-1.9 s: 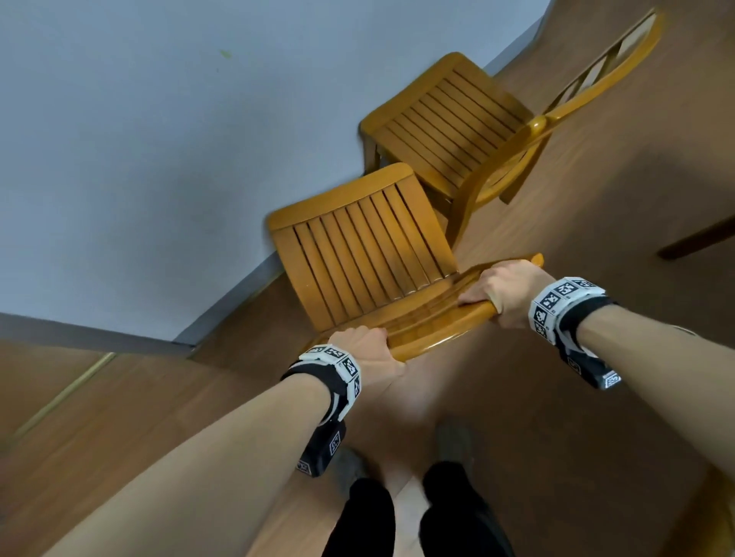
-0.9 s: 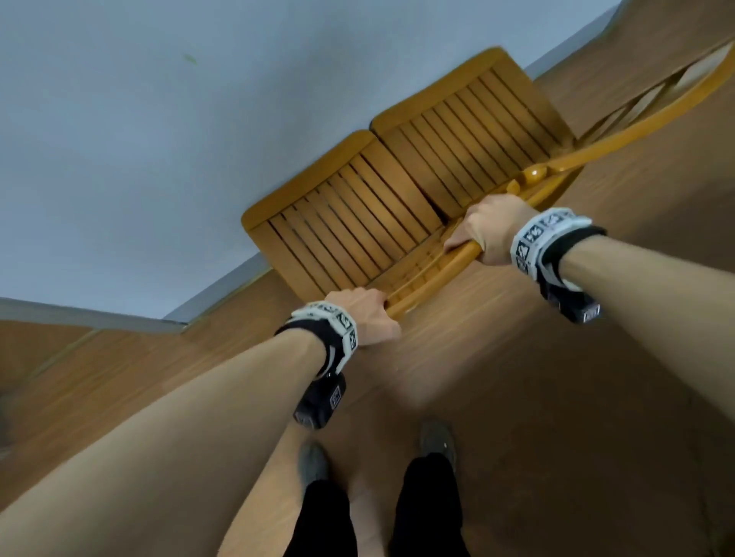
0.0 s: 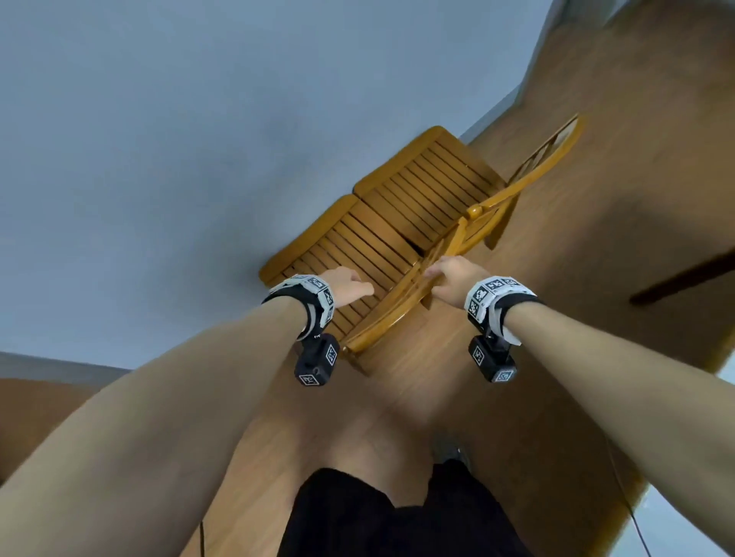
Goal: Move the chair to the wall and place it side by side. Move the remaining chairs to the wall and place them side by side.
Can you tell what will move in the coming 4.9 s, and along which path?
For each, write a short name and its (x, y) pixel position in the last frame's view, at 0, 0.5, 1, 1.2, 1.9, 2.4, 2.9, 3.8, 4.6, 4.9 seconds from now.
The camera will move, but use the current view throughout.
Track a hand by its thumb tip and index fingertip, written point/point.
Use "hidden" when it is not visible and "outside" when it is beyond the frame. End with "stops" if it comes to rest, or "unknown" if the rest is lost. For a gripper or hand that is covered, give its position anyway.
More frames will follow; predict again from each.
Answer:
left hand: (372, 290)/(358, 281) (357, 375)/(359, 359) outside outside unknown
right hand: (434, 289)/(423, 275) (447, 468)/(449, 439) outside outside unknown

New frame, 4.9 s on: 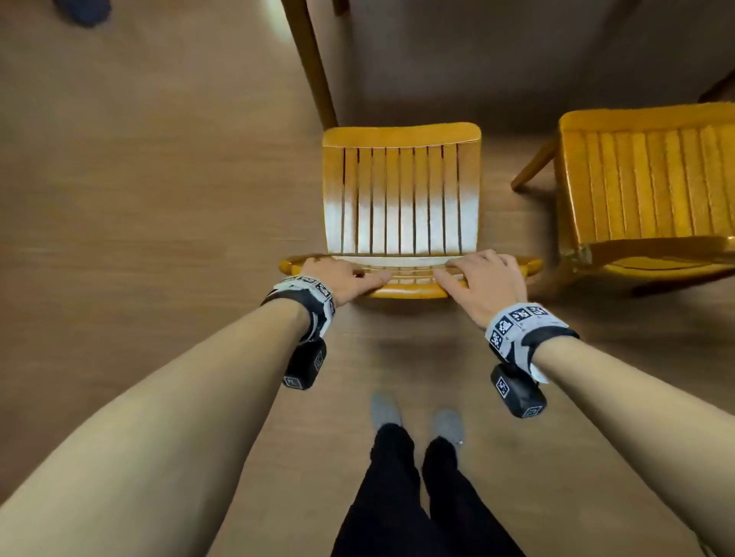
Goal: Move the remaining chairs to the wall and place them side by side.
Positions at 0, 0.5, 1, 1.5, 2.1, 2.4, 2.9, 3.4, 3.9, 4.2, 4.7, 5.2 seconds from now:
wooden slatted chair: (403, 218) (405, 221) (384, 244) (334, 253) (274, 216) (237, 189) (184, 123) (151, 65) (142, 8) outside outside outside
left hand: (393, 272)/(365, 286) (395, 306)/(365, 273) (405, 337)/(361, 315) (383, 325)/(336, 317) (284, 264)/(257, 272) (218, 225)/(201, 238) (118, 129)/(116, 141) (46, 47)/(55, 57) outside outside outside outside
right hand: (439, 270)/(448, 268) (439, 293)/(433, 275) (439, 314)/(428, 295) (406, 287)/(390, 273) (314, 231)/(301, 219) (254, 200)/(247, 188) (161, 115)/(161, 106) (100, 46)/(104, 43) outside outside outside outside

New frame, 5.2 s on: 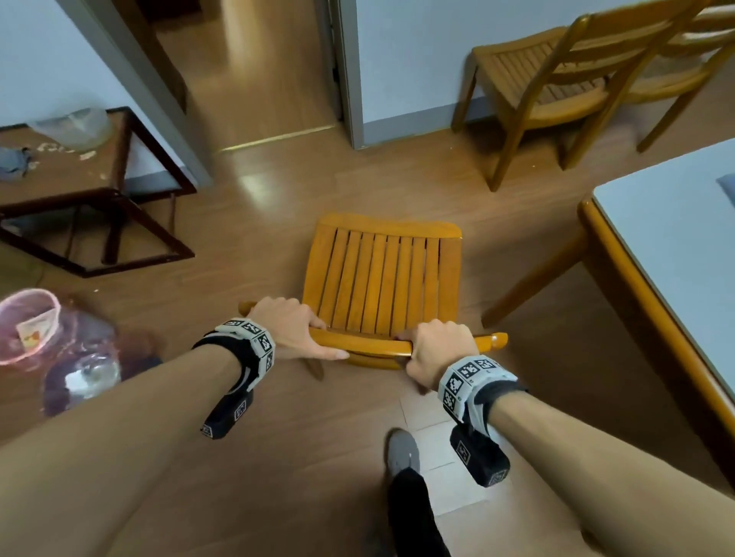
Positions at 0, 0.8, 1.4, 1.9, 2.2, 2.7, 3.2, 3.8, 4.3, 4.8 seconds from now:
wooden slatted chair: (381, 293) (389, 88) (448, 30) (480, 12) (485, 13) (492, 8) (434, 147) (434, 147) hidden hidden
left hand: (349, 357)/(326, 330) (366, 106)/(353, 117) (442, 58)/(421, 71) (499, 43)/(469, 63) (507, 44)/(475, 66) (505, 52)/(485, 60) (545, 46)/(530, 47) outside outside outside
right hand: (409, 358)/(405, 353) (399, 128)/(398, 129) (470, 64)/(464, 67) (525, 40)/(516, 45) (533, 48)/(523, 51) (534, 46)/(525, 40) (597, 84)/(600, 89) outside outside outside

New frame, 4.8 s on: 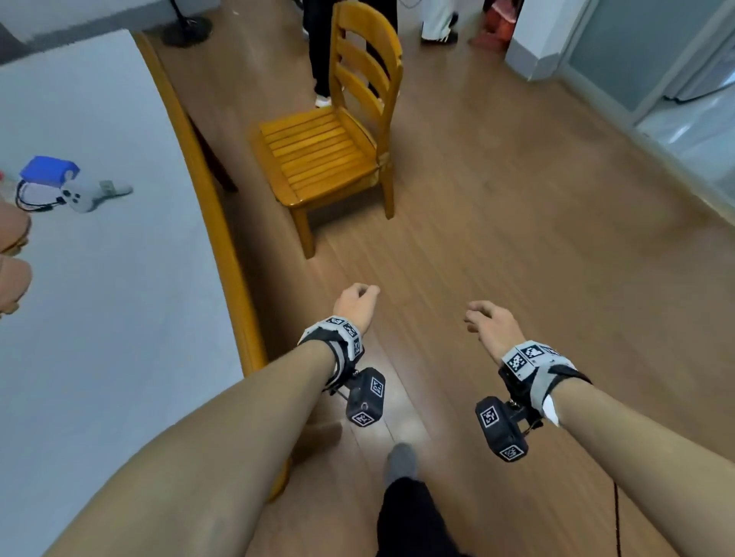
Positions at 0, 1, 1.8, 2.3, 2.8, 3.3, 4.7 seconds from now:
wooden slatted chair: (333, 144) (333, 144) (323, 133) (326, 136) (334, 111) (332, 108) (229, 73)
left hand: (379, 288)/(378, 291) (393, 50)/(386, 73) (396, 27)/(381, 51) (393, 43)/(388, 64) (397, 32)/(394, 53) (390, 44)/(387, 54) (233, 10)/(225, 26)
right hand: (465, 311)/(461, 307) (435, 47)/(422, 48) (382, 29)/(369, 33) (388, 29)/(374, 34) (396, 17)/(388, 20) (394, 18)/(385, 24) outside

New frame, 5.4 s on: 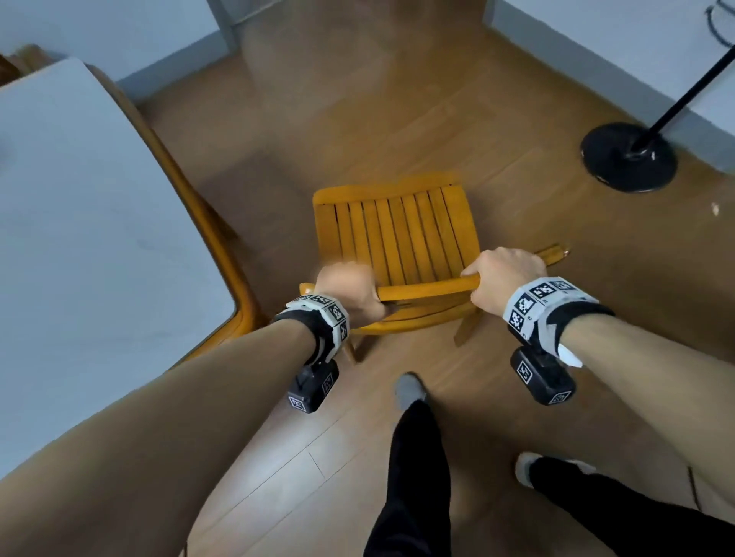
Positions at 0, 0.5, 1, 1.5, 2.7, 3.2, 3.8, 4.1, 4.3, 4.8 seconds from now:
wooden slatted chair: (402, 253) (370, 124) (351, 30) (316, 1) outside outside outside outside outside outside
left hand: (398, 307)/(361, 305) (376, 175)/(350, 185) (367, 52)/(341, 72) (332, 27)/(315, 46) outside/(273, 13) outside/(199, 4) outside outside outside outside
right hand: (480, 286)/(462, 287) (437, 150)/(418, 148) (410, 15)/(394, 29) outside/(355, 4) outside outside outside outside outside outside

